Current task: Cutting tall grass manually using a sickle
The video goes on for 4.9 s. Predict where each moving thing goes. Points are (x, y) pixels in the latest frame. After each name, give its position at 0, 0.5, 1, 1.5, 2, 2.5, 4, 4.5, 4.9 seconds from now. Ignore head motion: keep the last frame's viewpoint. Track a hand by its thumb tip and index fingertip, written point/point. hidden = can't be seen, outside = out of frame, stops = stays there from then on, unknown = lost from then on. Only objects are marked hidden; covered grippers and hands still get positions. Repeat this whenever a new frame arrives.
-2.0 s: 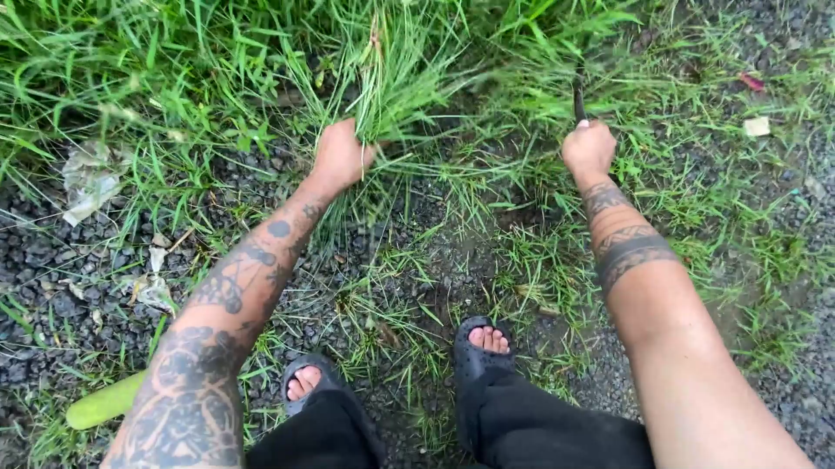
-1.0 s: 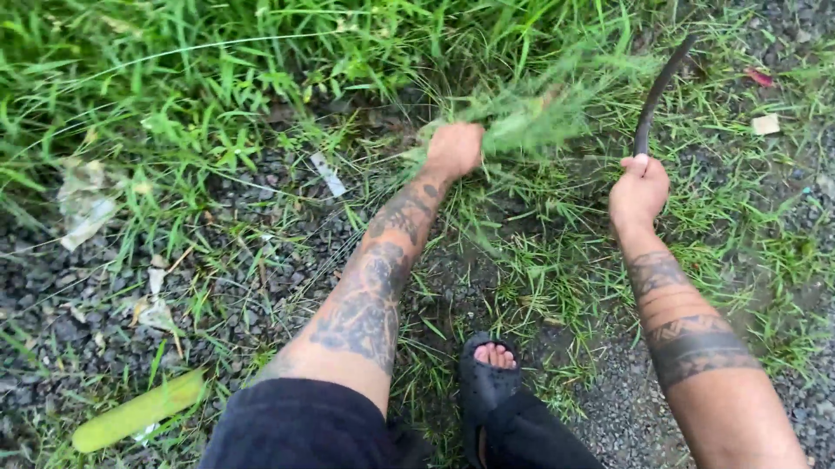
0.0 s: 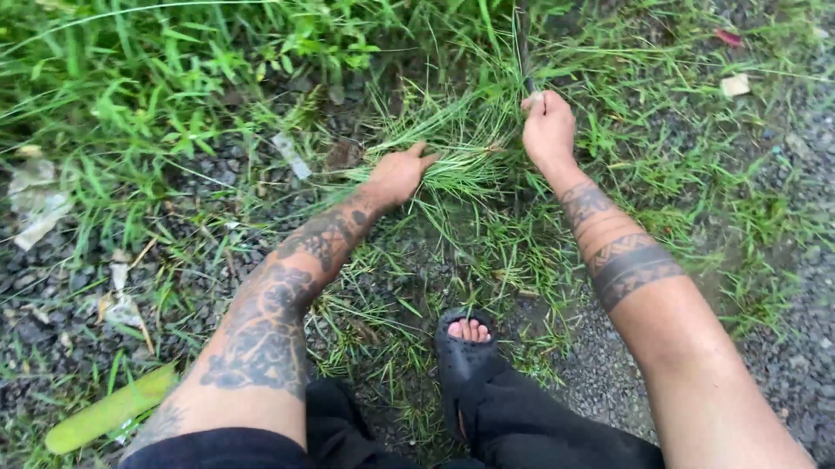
curved metal sickle: (524, 55) (527, 90) (344, 163) (220, 161) (282, 139) (337, 116) (370, 101) (330, 109) (299, 123)
bundle of long cut grass: (450, 150) (448, 113) (259, 94) (5, 279) (65, 235) (128, 162) (298, 113) (69, 192) (52, 200)
left hand: (415, 170)/(437, 160) (427, 154)/(420, 155) (291, 112)/(290, 112) outside/(0, 272) (130, 232)/(122, 255) (180, 191)/(157, 195) (307, 146)/(301, 153) (75, 236)/(90, 239) (132, 195)/(86, 206)
right hand: (537, 101)/(520, 108) (534, 111)/(518, 135) (362, 171)/(353, 195) (277, 184)/(280, 203) (310, 160)/(325, 157) (380, 154)/(390, 152) (404, 133)/(407, 139) (368, 141)/(372, 153) (338, 155)/(343, 158)

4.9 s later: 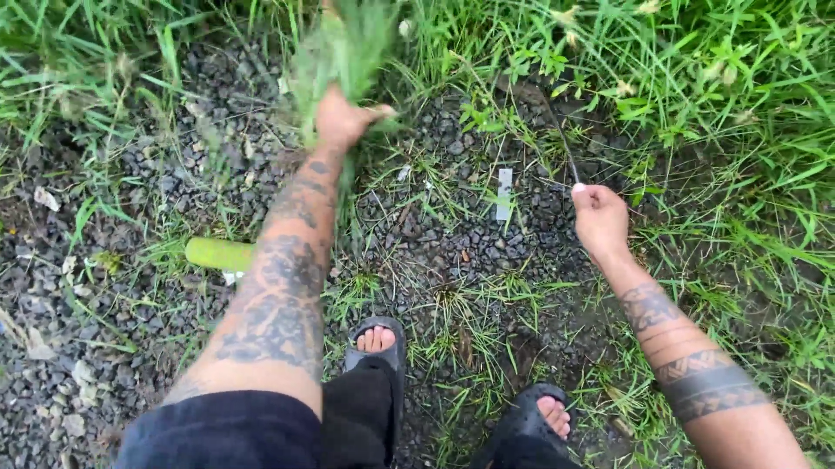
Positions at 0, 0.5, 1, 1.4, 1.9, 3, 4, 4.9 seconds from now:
curved metal sickle: (564, 143) (524, 139) (534, 147) (479, 144) (481, 144) (505, 137) (367, 118) (406, 148)
bundle of long cut grass: (339, 72) (405, 50) (431, 77) (312, 84) (312, 85) (388, 78) (242, 205) (233, 176)
left hand: (394, 109)/(349, 90) (426, 81)/(394, 80) (424, 127)/(416, 127) (336, 134)/(330, 136) (348, 134)/(320, 134) (373, 126)/(374, 129) (267, 235)/(251, 250) (221, 199)/(218, 197)
right hand: (575, 192)/(572, 196) (555, 195)/(555, 204) (557, 192)/(563, 195) (488, 172)/(492, 173) (517, 179)/(524, 163) (521, 166)/(528, 167) (397, 146)/(409, 158) (445, 187)/(452, 186)

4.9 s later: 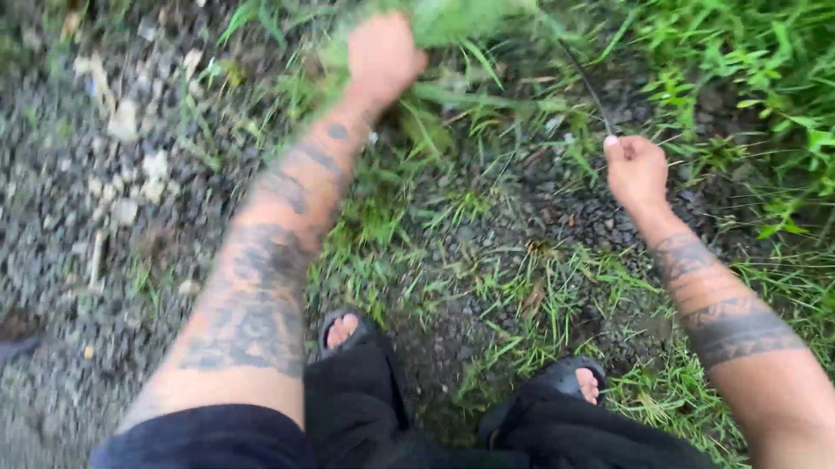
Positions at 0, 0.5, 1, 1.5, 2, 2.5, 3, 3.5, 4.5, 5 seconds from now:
curved metal sickle: (590, 89) (487, 96) (525, 91) (525, 73) (663, 136) (709, 165) (744, 155) (828, 36) hidden hidden
bundle of long cut grass: (431, 33) (349, 129) (422, 170) (354, 22) (566, 81) (600, 134) (611, 85) outside hidden hidden
left hand: (409, 50)/(401, 48) (338, 181)/(338, 166) (384, 192)/(384, 185) (360, 46)/(368, 24) (546, 116)/(543, 86) (565, 146)/(571, 138) (557, 115)/(544, 115) (515, 62)/(501, 69) unknown
right hand: (609, 141)/(610, 145) (499, 123)/(510, 122) (544, 133)/(545, 137) (548, 115)/(549, 129) (664, 160)/(660, 173) (698, 182)/(696, 186) (724, 198)/(715, 200) outside unknown

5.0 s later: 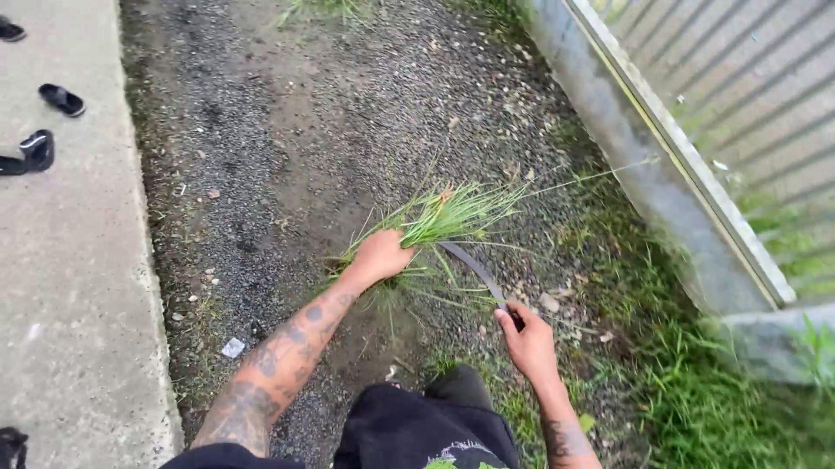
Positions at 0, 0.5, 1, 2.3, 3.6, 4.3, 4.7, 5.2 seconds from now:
curved metal sickle: (480, 272) (450, 122) outside outside outside outside outside outside
bundle of long cut grass: (431, 225) (395, 78) outside outside outside outside hidden hidden
left hand: (423, 255)/(406, 246) (399, 109)/(383, 125) outside/(339, 11) outside outside outside outside outside
right hand: (500, 308)/(506, 306) (477, 143)/(479, 143) (414, 3)/(420, 5) outside outside outside outside outside

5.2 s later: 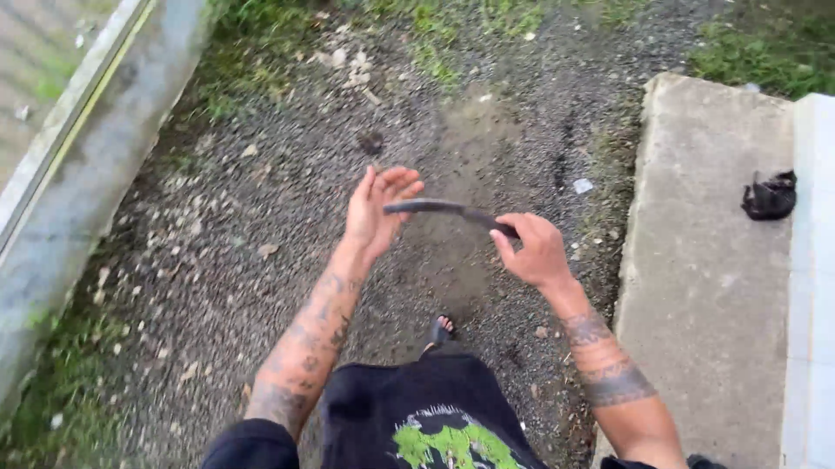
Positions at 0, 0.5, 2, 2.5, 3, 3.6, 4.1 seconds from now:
curved metal sickle: (450, 210) (500, 116) outside outside outside outside outside
left hand: (369, 166)/(403, 168) (435, 71)/(469, 83) outside outside outside outside outside
right hand: (491, 232)/(496, 220) (536, 123)/(542, 113) outside outside outside outside outside

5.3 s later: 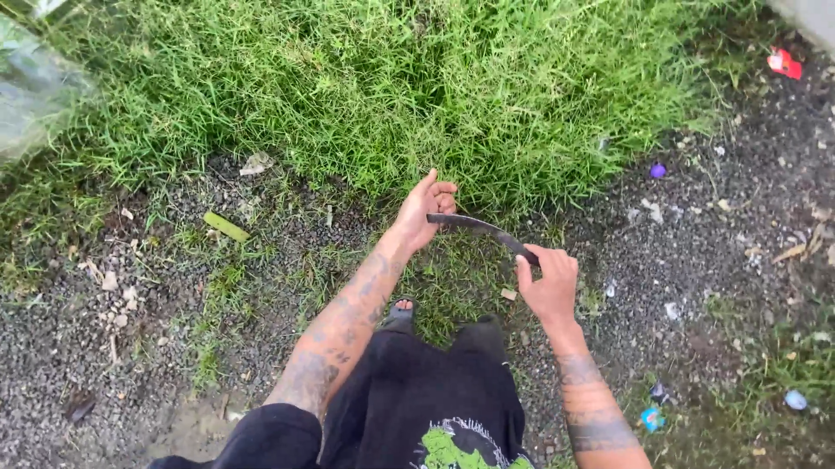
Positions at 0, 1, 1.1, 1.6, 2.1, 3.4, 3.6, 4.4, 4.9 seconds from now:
curved metal sickle: (485, 228) (489, 226) (473, 232) (474, 192) (459, 215) (449, 215) (450, 213) (475, 203) (465, 208)
left hand: (431, 170)/(454, 187) (477, 214)/(473, 213) (458, 222)/(459, 219) (423, 200)/(429, 190) (409, 205)/(413, 195) (423, 211)/(420, 211) (436, 218)/(421, 209) (442, 231)/(433, 225) (424, 225)/(419, 225)
right hand: (516, 257)/(524, 248) (505, 233)/(503, 230) (489, 237)/(486, 235) (478, 198)/(478, 194) (478, 215)/(478, 221) (461, 224)/(461, 221) (464, 222)/(463, 220) (484, 209)/(484, 208) (470, 216)/(466, 211)

